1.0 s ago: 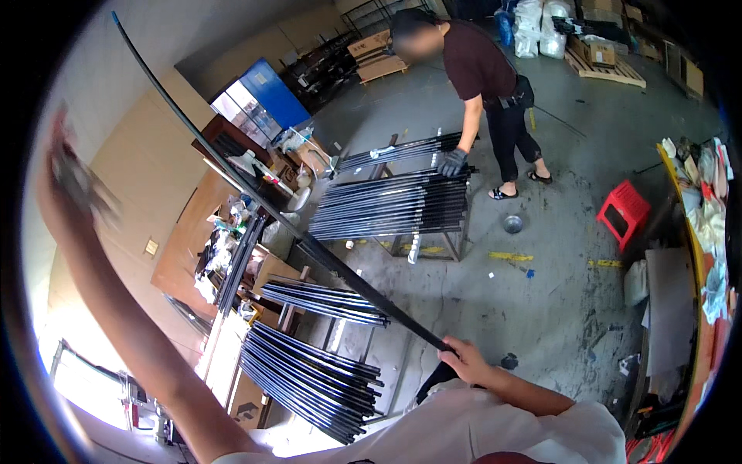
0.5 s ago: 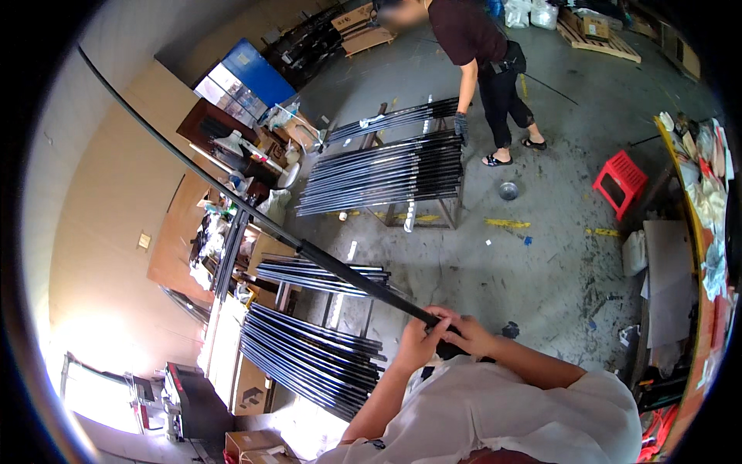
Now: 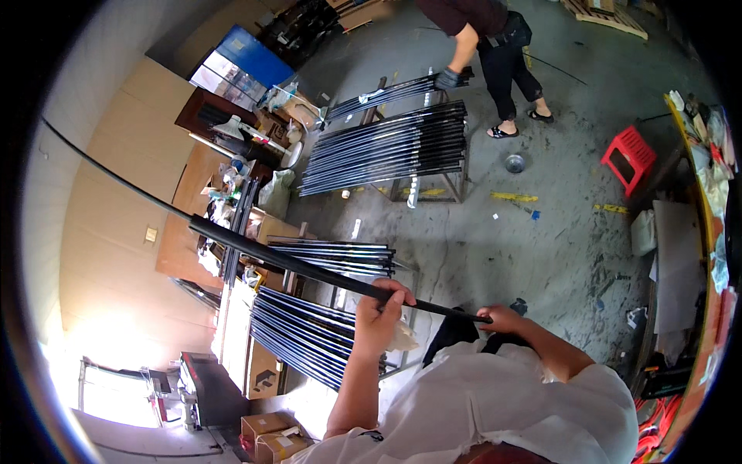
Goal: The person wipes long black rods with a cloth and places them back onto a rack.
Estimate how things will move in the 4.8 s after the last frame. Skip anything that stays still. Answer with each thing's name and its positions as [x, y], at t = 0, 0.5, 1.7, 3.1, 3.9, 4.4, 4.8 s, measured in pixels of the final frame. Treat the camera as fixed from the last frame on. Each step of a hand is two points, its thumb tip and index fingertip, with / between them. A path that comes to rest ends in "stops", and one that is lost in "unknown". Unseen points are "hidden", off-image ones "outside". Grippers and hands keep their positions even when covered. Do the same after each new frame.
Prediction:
thick black rod tube: [319, 274] [281, 294] [250, 287] [191, 279] [280, 326] [320, 321] hidden
thin black rod with blue tip: [118, 179] [75, 196] hidden [369, 297] [401, 248] [431, 245] [407, 313]
off-white wiping cloth: [401, 338] [382, 338] [395, 348] [198, 306] [360, 362] [389, 349] [379, 353]
left hand: [401, 292]/[402, 291] [362, 296]/[367, 292] [384, 307]/[372, 298] [157, 269]/[164, 259] [333, 337]/[333, 340] [370, 328]/[369, 335] [370, 342]/[357, 336]
right hand: [480, 329]/[480, 317] [491, 330]/[495, 324] [452, 328]/[453, 317] [460, 322]/[472, 319] [488, 295]/[500, 296] [496, 299]/[506, 303] [487, 313]/[497, 312]

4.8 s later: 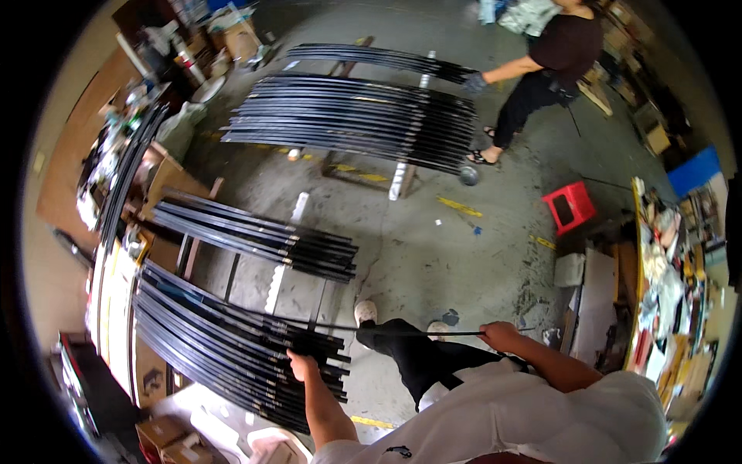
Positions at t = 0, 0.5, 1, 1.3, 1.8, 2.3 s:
thin black rod with blue tip: [371, 331] [388, 329] [413, 333] [445, 335] [475, 323] [464, 327]
off-white wiping cloth: [318, 371] [302, 376] [415, 347] [433, 339] [467, 344] [472, 347]
left hand: [305, 357]/[285, 349] [300, 355]/[284, 347] [399, 332]/[398, 332] [424, 321]/[422, 320] [462, 329]/[456, 318] [457, 336]/[459, 329]
right hand: [478, 337]/[484, 335] [465, 339]/[469, 337] [438, 343]/[439, 333] [448, 347]/[449, 330] [475, 330]/[474, 319] [480, 336]/[479, 325]

